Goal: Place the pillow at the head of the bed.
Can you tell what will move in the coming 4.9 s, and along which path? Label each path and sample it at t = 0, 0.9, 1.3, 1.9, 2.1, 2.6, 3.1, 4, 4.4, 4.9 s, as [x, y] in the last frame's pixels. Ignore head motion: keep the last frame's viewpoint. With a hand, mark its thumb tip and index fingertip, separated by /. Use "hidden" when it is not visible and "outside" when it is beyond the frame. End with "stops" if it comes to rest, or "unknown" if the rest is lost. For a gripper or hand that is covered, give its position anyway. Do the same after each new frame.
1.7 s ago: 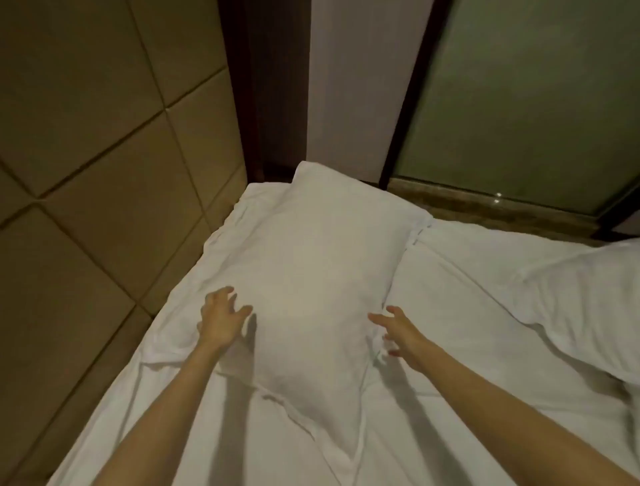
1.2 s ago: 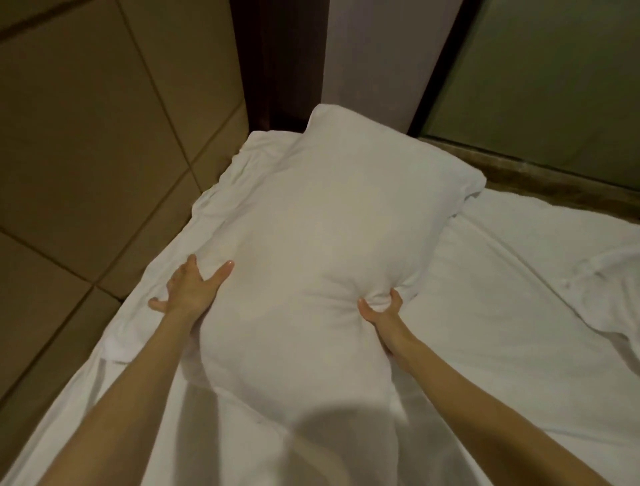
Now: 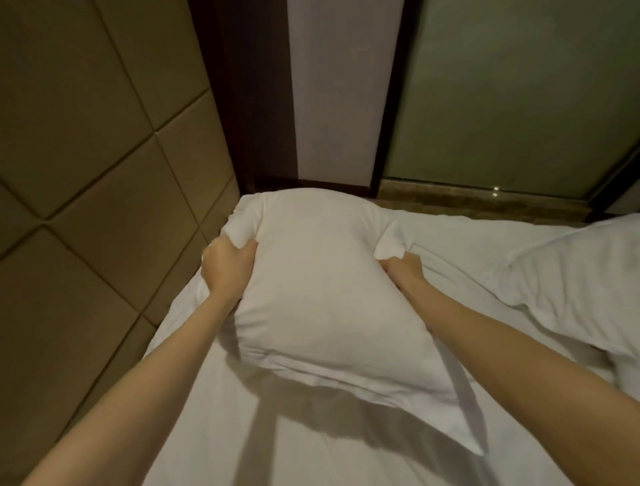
white pillow: [325, 296] hidden hidden hidden hidden hidden hidden outside stops

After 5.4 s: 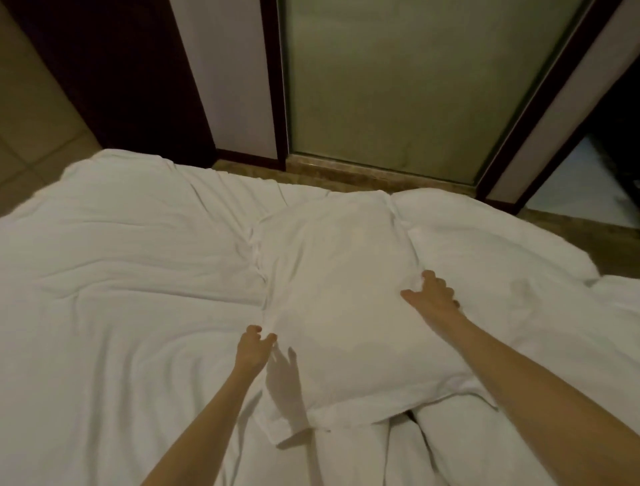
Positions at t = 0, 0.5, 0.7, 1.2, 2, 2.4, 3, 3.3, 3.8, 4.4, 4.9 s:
white pillow: [350, 311] [343, 311] [343, 310] [390, 264] outside outside outside [599, 477] [576, 464] [551, 415] [551, 415]
left hand: [277, 334]/[260, 332] [304, 340]/[282, 344] [294, 338]/[282, 335] [304, 273]/[286, 249] outside outside/[592, 394] outside outside/[585, 426] outside/[557, 407] outside/[502, 436] outside
right hand: [400, 291]/[425, 277] [375, 287]/[395, 266] [379, 278]/[383, 264] [454, 178]/[451, 164] outside outside outside outside outside outside outside

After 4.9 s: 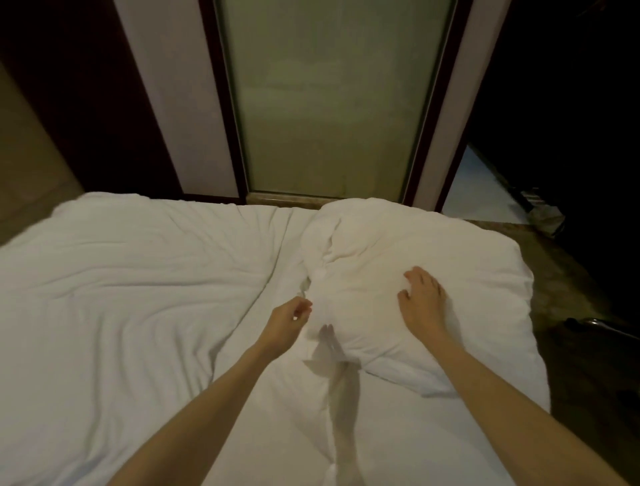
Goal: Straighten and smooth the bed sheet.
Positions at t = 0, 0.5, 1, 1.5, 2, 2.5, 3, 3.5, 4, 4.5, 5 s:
white bed sheet: [165, 311] [165, 311] [165, 311] [165, 311] [165, 311] [165, 311] [165, 311] [141, 330] [129, 324] [126, 323] [198, 313]
left hand: [307, 314]/[311, 310] [171, 359]/[179, 358] [11, 447]/[23, 449] outside outside outside outside outside outside outside outside
right hand: [407, 292]/[407, 277] [264, 324]/[266, 326] [138, 388]/[142, 391] [74, 374]/[78, 378] [48, 358]/[43, 364] [1, 403]/[19, 399] outside/[31, 413] [17, 435]/[21, 432] outside outside outside

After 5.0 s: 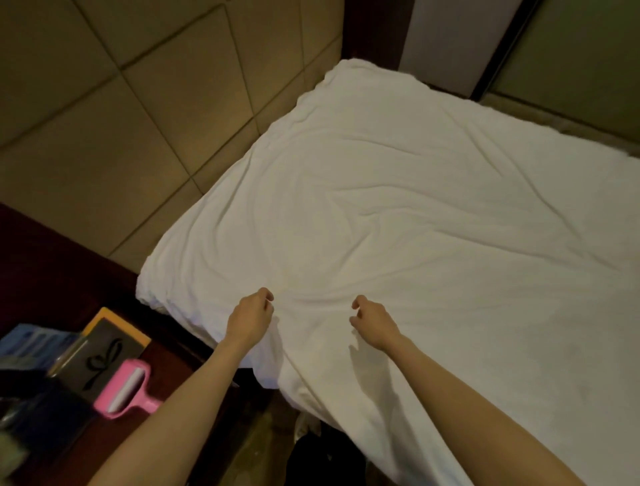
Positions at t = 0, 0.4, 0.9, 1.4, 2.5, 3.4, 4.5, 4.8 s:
white bed sheet: [410, 251] [410, 251] [410, 251] [410, 251] [302, 213] [258, 207] [263, 203] [256, 205]
left hand: [267, 300]/[268, 297] [251, 305]/[252, 302] [190, 285]/[192, 281] [168, 287]/[165, 284] [202, 293]/[181, 296] [151, 259]/[135, 264] [167, 283]/[172, 279] [174, 283]/[177, 280]
right hand: [353, 316]/[354, 307] [356, 296]/[354, 292] [281, 265]/[285, 259] [240, 250]/[246, 242] [234, 277]/[239, 265] [191, 238]/[189, 241] [187, 242]/[182, 240] [187, 250]/[185, 248]

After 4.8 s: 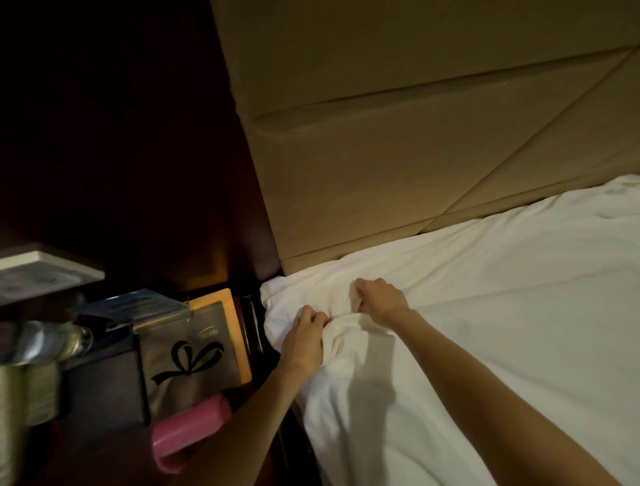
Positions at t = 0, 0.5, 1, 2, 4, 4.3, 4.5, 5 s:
white bed sheet: [520, 341] [546, 345] [541, 346] [539, 343] [466, 307] [467, 312] [474, 318] [485, 314]
left hand: [322, 331]/[325, 324] [370, 340]/[360, 343] [344, 319]/[329, 308] [276, 284]/[287, 298] unknown
right hand: [363, 299]/[360, 290] [380, 290]/[368, 292] [373, 273]/[366, 271] [372, 247]/[388, 244] [331, 266]/[325, 266] [327, 272]/[323, 267] [348, 272]/[339, 266] [357, 263]/[354, 259]

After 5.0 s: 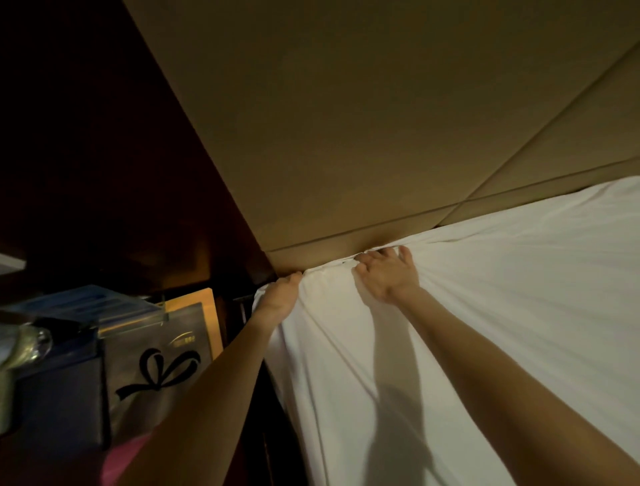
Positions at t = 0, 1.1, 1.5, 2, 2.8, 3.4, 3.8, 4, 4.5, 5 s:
white bed sheet: [520, 326] [615, 426] outside outside [631, 379] [634, 371] [626, 362] outside [633, 351] [622, 349]
left hand: [285, 278]/[288, 272] [276, 358]/[267, 363] [350, 355]/[353, 339] [523, 349]/[523, 325] [491, 271]/[503, 276] [500, 249]/[495, 231] [490, 234]/[496, 230] [511, 219]/[500, 222] [468, 265]/[493, 243] [486, 267]/[457, 247]
right hand: [361, 261]/[358, 256] [419, 378]/[419, 343] [549, 446]/[546, 417] outside [590, 316]/[585, 317] [590, 269]/[603, 234] [600, 250]/[588, 249] [601, 220]/[599, 219] [552, 224]/[538, 214] [517, 236]/[509, 213]

